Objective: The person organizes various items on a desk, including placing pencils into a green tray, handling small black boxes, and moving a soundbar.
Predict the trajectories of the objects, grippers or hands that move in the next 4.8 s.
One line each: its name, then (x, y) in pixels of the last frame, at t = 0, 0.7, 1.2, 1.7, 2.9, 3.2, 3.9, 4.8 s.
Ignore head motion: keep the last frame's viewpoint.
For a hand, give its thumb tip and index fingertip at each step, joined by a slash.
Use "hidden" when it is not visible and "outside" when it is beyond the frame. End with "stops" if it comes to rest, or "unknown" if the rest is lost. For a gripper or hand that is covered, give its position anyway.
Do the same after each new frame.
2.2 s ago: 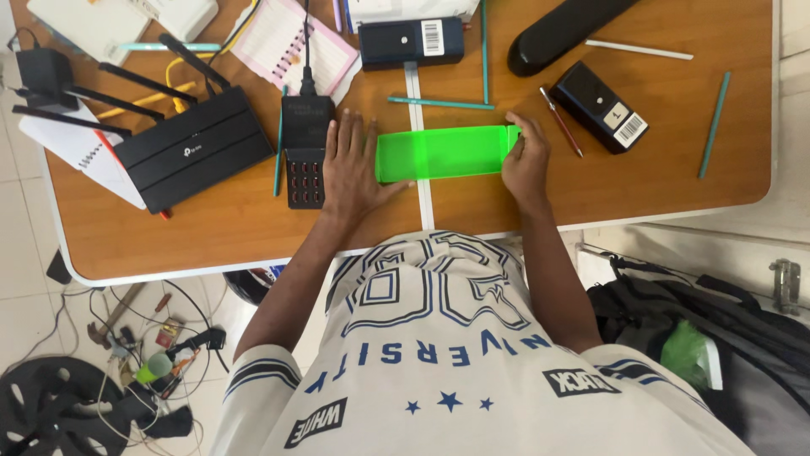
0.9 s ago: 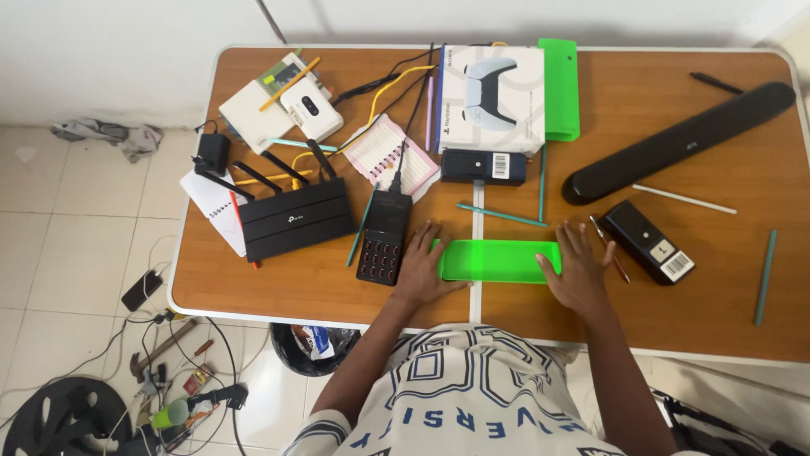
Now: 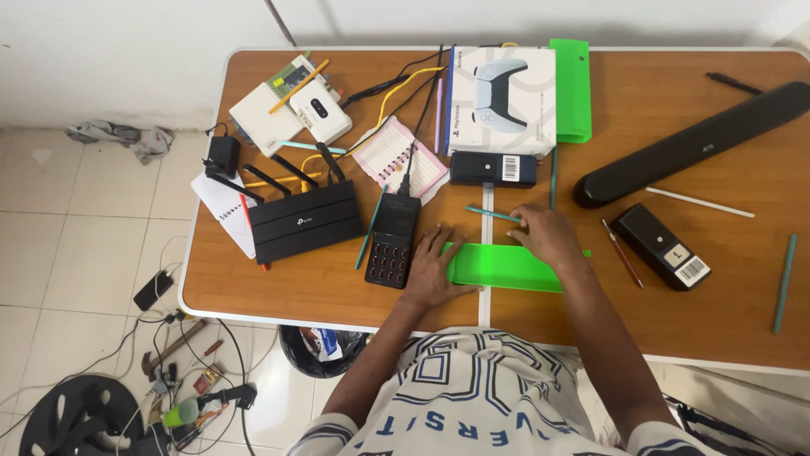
green plastic tray: (514, 267) (515, 271) (520, 275) (518, 271) (505, 260) (499, 252) stops
teal pencil: (506, 217) (534, 254) (496, 271) (502, 286) (519, 263) stops
teal pencil: (553, 180) (553, 180) (553, 180) (553, 180) (561, 176) (558, 180) (585, 181) (508, 260)
right hand: (512, 238)/(515, 220) (532, 260)/(533, 251) (507, 280)/(503, 272) (517, 288)/(518, 285) (547, 204)/(560, 204) (552, 209)/(557, 209) (585, 219)/(574, 230) (531, 273)/(540, 269)

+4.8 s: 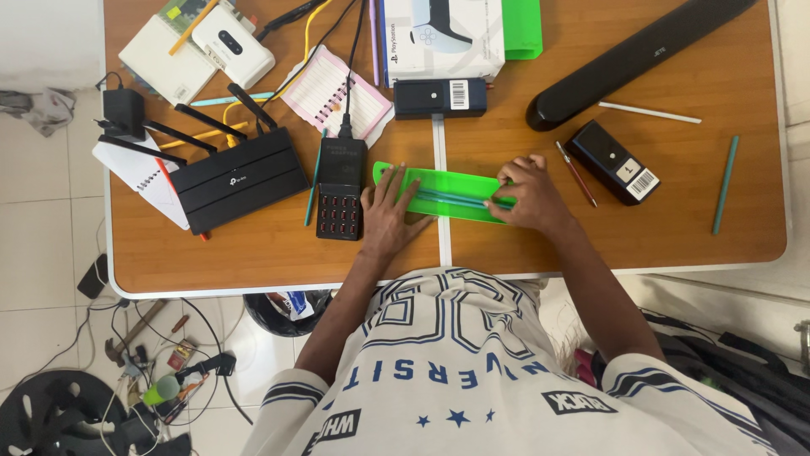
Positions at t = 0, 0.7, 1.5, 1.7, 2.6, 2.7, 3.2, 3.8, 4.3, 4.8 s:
green plastic tray: (451, 194) (449, 191) (459, 194) (463, 194) stops
red and silver pen: (576, 174) (576, 174) (569, 158) (570, 157) (561, 161) (537, 162) (455, 200) (458, 211) (471, 213) (470, 214)
left hand: (434, 222)/(417, 181) (432, 222)/(420, 202) (433, 227)/(420, 184) (434, 225)/(423, 190) (432, 224)/(415, 181) (432, 224)/(415, 182) (432, 226)/(420, 188) (430, 222)/(423, 207) (430, 225)/(419, 197) (430, 225)/(417, 195)
right hand: (487, 208)/(496, 203) (485, 218)/(497, 212) (532, 170)/(563, 156) (536, 167)/(565, 153) (563, 170)/(565, 163) (538, 174)/(540, 166) (461, 206)/(452, 201) (464, 214)/(458, 212) (471, 213)/(475, 210) (475, 212)/(483, 208)

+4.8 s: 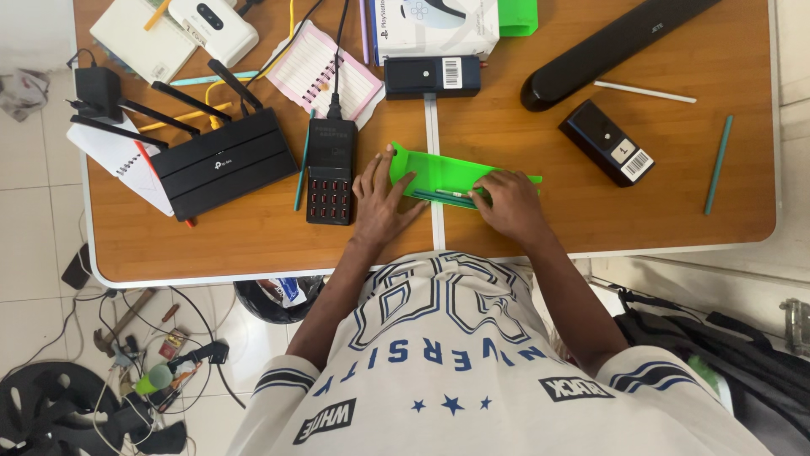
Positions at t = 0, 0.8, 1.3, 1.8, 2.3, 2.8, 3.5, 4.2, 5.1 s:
teal pencil: (304, 162) (304, 162) (304, 162) (304, 162) (300, 162) (305, 170) (311, 193) (311, 203) (301, 194)
left hand: (425, 209)/(412, 177) (408, 205)/(396, 175) (351, 216)/(324, 186) (317, 222)/(292, 203) (310, 221)/(289, 204) (306, 224)/(295, 213) (290, 237)/(285, 229) (302, 241)/(296, 230) (260, 254)/(257, 244)
right hand: (471, 195)/(479, 190) (429, 195)/(433, 191) (346, 211)/(346, 204) (321, 219)/(310, 205) (325, 228)/(314, 209) (328, 233)/(321, 215) (328, 231)/(320, 215) (327, 230)/(318, 214) (323, 220)/(308, 180)

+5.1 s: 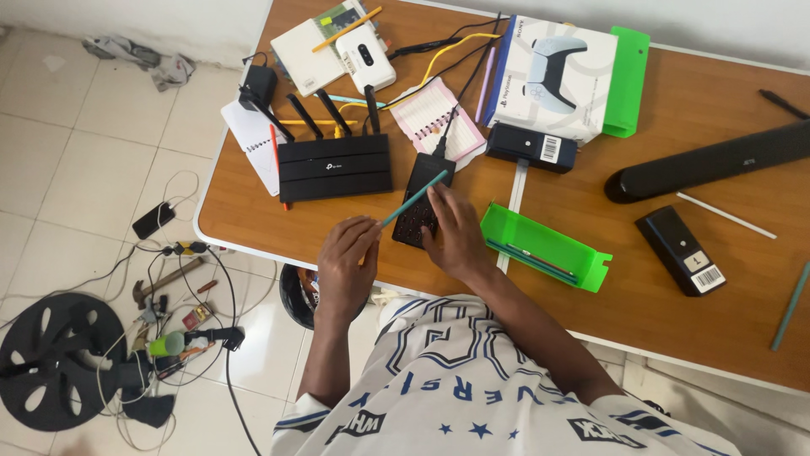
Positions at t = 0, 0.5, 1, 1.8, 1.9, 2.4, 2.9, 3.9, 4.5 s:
teal pencil: (410, 203) (479, 240) (536, 249) (538, 252) (539, 252) (542, 254) hidden hidden hidden
teal pencil: (791, 307) (791, 307) (791, 307) (791, 307) (791, 307) (791, 307) (791, 307) (809, 295) outside
left hand: (377, 235)/(379, 226) (452, 251)/(459, 240) (513, 258)/(519, 252) (521, 278)/(534, 248) (520, 274)/(533, 246) (521, 255)/(530, 246) (577, 268)/(588, 249) (662, 360)/(684, 337) (666, 364)/(684, 343)
right hand: (425, 229)/(433, 190) (501, 243)/(489, 220) (559, 256)/(555, 241) (557, 260)/(554, 249) (553, 262)/(554, 249) (547, 268)/(552, 260) (583, 264)/(590, 257) (755, 329)/(760, 330) (783, 342)/(787, 344)

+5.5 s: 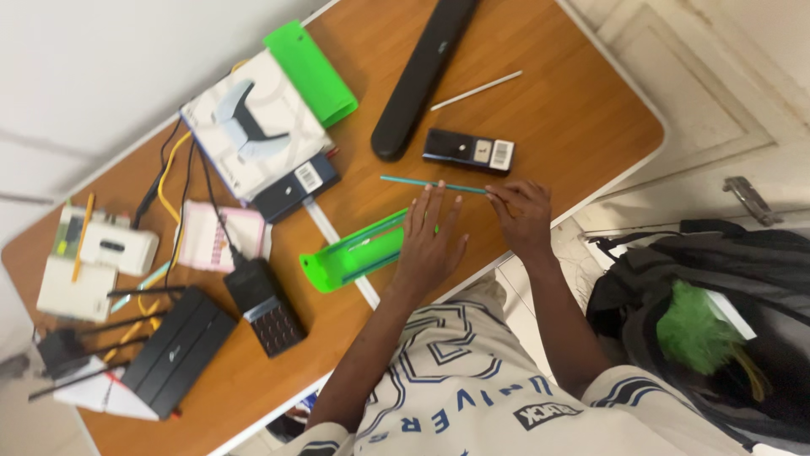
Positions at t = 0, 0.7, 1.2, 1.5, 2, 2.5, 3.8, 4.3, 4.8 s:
teal pencil: (437, 186) (372, 247) (367, 252) (362, 257) hidden hidden hidden hidden hidden
left hand: (465, 238)/(458, 199) (378, 275)/(358, 246) (375, 282)/(359, 260) (377, 287)/(367, 273) (377, 291)/(366, 279) (377, 288)/(362, 270) (375, 226)/(356, 194) (341, 199)/(308, 175) (344, 202)/(309, 178)
right hand: (486, 195)/(488, 186) (400, 238)/(400, 233) (395, 246)/(394, 239) (393, 270)/(395, 261) (393, 274)/(394, 267) (391, 273)/(390, 258) (382, 211)/(374, 197) (346, 195)/(326, 163) (331, 167)/(324, 154)

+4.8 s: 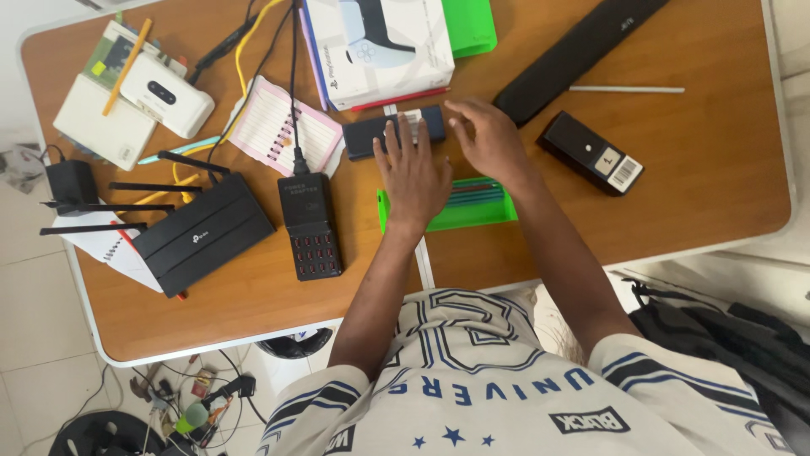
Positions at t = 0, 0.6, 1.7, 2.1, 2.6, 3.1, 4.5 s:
red pencil: (400, 98) (395, 99) (434, 111) (449, 185) (452, 225) (443, 216) (443, 207)
left hand: (444, 163)/(417, 122) (435, 133)/(411, 97) (433, 149)/(415, 109) (423, 196)/(422, 166) (433, 242)/(444, 218) (438, 249)/(442, 233) (535, 211)/(543, 179)
right hand: (452, 121)/(449, 103) (456, 103)/(441, 100) (461, 114)/(464, 110) (478, 187)/(479, 181) (466, 228)/(467, 223) (469, 219)/(475, 215) (551, 180)/(560, 172)

